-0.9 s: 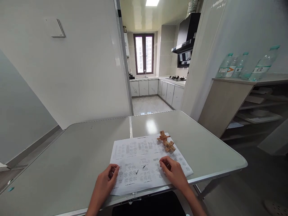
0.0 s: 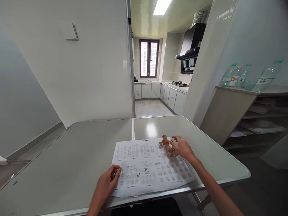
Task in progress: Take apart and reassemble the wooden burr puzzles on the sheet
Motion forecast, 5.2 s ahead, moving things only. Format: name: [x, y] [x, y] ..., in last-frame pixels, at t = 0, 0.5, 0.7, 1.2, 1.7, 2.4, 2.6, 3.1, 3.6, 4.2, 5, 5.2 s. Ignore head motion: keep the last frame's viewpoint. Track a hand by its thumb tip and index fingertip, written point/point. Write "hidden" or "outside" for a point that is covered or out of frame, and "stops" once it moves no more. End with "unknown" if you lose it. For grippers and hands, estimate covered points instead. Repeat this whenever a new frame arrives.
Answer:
flat slotted wooden puzzle piece: [165, 141] [157, 141] [147, 154] [134, 182] [128, 184] [125, 188] [126, 186] [129, 183] [130, 184] stops
flat slotted wooden puzzle piece: [165, 140] [159, 141] [149, 155] [138, 181] [133, 182] [131, 186] [131, 184] [134, 182] [136, 184] [137, 183] [139, 183] [140, 183]
left hand: [121, 169]/[120, 172] [122, 169]/[120, 173] [125, 171]/[124, 172] [147, 200]/[139, 164] [142, 200]/[135, 165] [138, 201]/[133, 171] [139, 201]/[133, 169] [140, 196]/[136, 170] [142, 198]/[137, 170] [144, 206]/[137, 168] [136, 185]/[136, 177] [134, 183]/[136, 182]
right hand: [171, 141]/[172, 138] [160, 140]/[160, 141] [153, 153]/[152, 150] [145, 179]/[142, 174] [140, 179]/[137, 175] [138, 180]/[136, 178] [138, 179]/[136, 177] [141, 178]/[140, 177] [141, 179]/[140, 178] [139, 181]/[138, 180] [138, 185]/[140, 176] [138, 184]/[140, 176]

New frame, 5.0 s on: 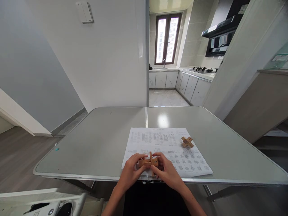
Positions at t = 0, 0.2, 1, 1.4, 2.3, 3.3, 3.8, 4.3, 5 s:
flat slotted wooden puzzle piece: [145, 163] [145, 163] [144, 153] [135, 151] [136, 153] [141, 161] [141, 161] [139, 161] [139, 159]
flat notched wooden puzzle piece: hidden hidden hidden [141, 152] [145, 155] [153, 165] [153, 165] [153, 166] [151, 164]
flat slotted wooden puzzle piece: [152, 163] [153, 163] [155, 159] [151, 155] [151, 156] [149, 165] stops
left hand: [148, 165]/[148, 158] [147, 163]/[148, 162] [140, 154]/[140, 154] [137, 152]/[137, 155] [141, 155]/[141, 157] [145, 163]/[144, 167] [146, 162]/[144, 167] [145, 160]/[145, 166] [144, 159]/[143, 165]
right hand: [151, 165]/[152, 158] [151, 164]/[153, 157] [153, 161]/[155, 156] [150, 160]/[153, 157] [151, 160]/[153, 154] [146, 175]/[149, 152] [148, 174]/[150, 154] stops

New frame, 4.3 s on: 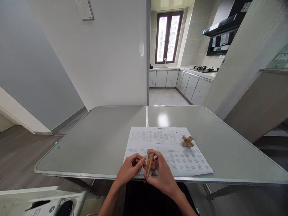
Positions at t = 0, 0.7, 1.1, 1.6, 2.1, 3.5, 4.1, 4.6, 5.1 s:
flat notched wooden puzzle piece: [153, 165] [151, 163] [150, 163] [149, 162] [148, 161] [151, 159] [149, 158] [145, 158] [146, 156]
flat slotted wooden puzzle piece: [149, 164] [150, 164] [150, 163] [151, 163] [150, 163] [157, 159] [153, 159] [151, 159] [145, 147]
left hand: [145, 159]/[145, 165] [144, 158]/[143, 163] [144, 157]/[142, 163] [143, 156]/[142, 162] [142, 155]/[141, 161] [141, 154]/[140, 155] [144, 158]/[144, 151] [142, 155]/[143, 147] [147, 159]/[143, 146]
right hand: [148, 173]/[150, 154] [149, 174]/[150, 154] [149, 174]/[150, 154] [149, 173]/[151, 153] [150, 172]/[151, 152] [157, 168]/[155, 147] [152, 168]/[153, 149] [149, 167]/[149, 150] [148, 168]/[150, 149]

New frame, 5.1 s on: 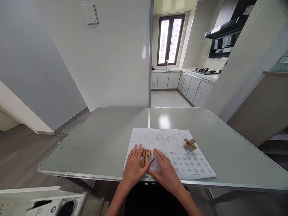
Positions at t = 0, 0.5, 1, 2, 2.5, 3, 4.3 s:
flat slotted wooden puzzle piece: [143, 158] [138, 139] [135, 135] [133, 136] stops
flat notched wooden puzzle piece: [148, 158] [140, 139] [138, 136] stops
flat slotted wooden puzzle piece: [147, 148] [143, 139] [141, 136] stops
chunky wooden burr puzzle: [190, 145] [190, 145] [190, 145] [180, 147] [160, 167] [159, 177] [161, 181]
notched light wooden block: hidden hidden hidden hidden [159, 166] [159, 178] [163, 183]
left hand: [149, 161]/[145, 147] [143, 142]/[141, 133] [139, 134]/[136, 127] [139, 134]/[139, 130] [171, 182]/[163, 152] [167, 190]/[161, 156] [171, 204]/[164, 168]
right hand: [150, 170]/[152, 150] [151, 168]/[152, 152] [154, 166]/[152, 153] [181, 149]/[180, 148] [170, 172]/[163, 177] [168, 177]/[163, 171] [169, 176]/[170, 187]

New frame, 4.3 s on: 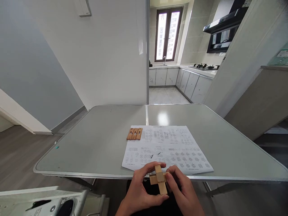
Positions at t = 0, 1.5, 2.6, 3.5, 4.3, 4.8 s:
chunky wooden burr puzzle: [159, 179] [165, 171] [150, 145] [129, 170] [131, 145] [132, 146]
notched light wooden block: [161, 180] [147, 173] [125, 142] [131, 154] [126, 149] [127, 150]
left hand: [169, 201]/[162, 166] [153, 186]/[147, 160] [130, 143]/[128, 135] [132, 146]/[133, 150] [122, 143]/[121, 142] [125, 143]/[125, 145]
right hand: [167, 174]/[168, 184] [172, 163]/[168, 178] [156, 141]/[153, 150] [137, 168]/[134, 165] [137, 144]/[136, 143] [137, 148]/[135, 145]

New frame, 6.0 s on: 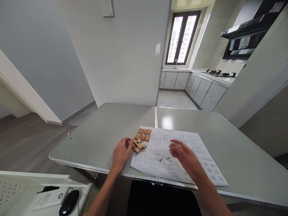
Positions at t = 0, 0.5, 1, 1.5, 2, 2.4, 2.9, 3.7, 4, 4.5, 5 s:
flat slotted wooden puzzle piece: [139, 134] [139, 134] [139, 134] [139, 134] [139, 134] [139, 134] [142, 129] [165, 143] [165, 144] [165, 143] [163, 147]
flat notched wooden puzzle piece: [144, 134] [144, 134] [144, 134] [144, 134] [144, 134] [144, 134] [147, 130] [179, 147] [184, 148] stops
flat slotted wooden puzzle piece: [148, 135] [148, 135] [148, 135] [148, 135] [148, 135] [148, 135] [150, 132] [175, 151] [176, 153] [179, 159] [177, 151]
left hand: [132, 139]/[131, 141] [132, 140]/[131, 140] [132, 141]/[130, 141] [133, 142]/[131, 141] [133, 142]/[131, 141] [142, 135]/[140, 131] [150, 136]/[146, 133] [166, 151]/[168, 144] [162, 149]/[163, 143] [163, 146]/[160, 149] [162, 151]/[161, 156]
right hand: [177, 145]/[172, 140] [189, 154]/[187, 154] [185, 156]/[183, 157] [186, 156]/[183, 157] [185, 156]/[183, 157] [186, 156]/[183, 156] [185, 156]/[183, 157] [184, 155]/[181, 154] [178, 154]/[175, 146] [178, 161]/[179, 160] [179, 154]/[175, 156]

